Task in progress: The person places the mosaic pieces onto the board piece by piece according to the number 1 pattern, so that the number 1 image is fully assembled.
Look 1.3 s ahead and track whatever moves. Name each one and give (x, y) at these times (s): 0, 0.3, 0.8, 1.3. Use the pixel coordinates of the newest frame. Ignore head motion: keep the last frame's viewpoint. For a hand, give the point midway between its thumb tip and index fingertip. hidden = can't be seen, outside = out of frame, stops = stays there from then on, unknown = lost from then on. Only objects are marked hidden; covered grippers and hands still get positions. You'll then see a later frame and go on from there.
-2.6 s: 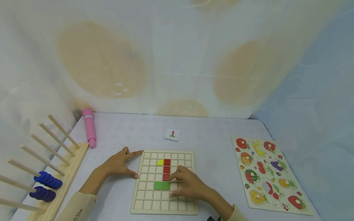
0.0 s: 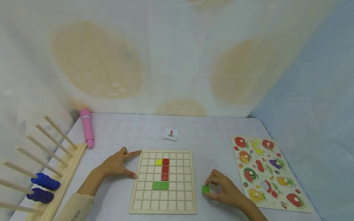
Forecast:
green square mosaic tile: (206, 189) (201, 187) (190, 184) (180, 185)
right hand: (205, 191) (200, 188) (189, 186) (181, 187)

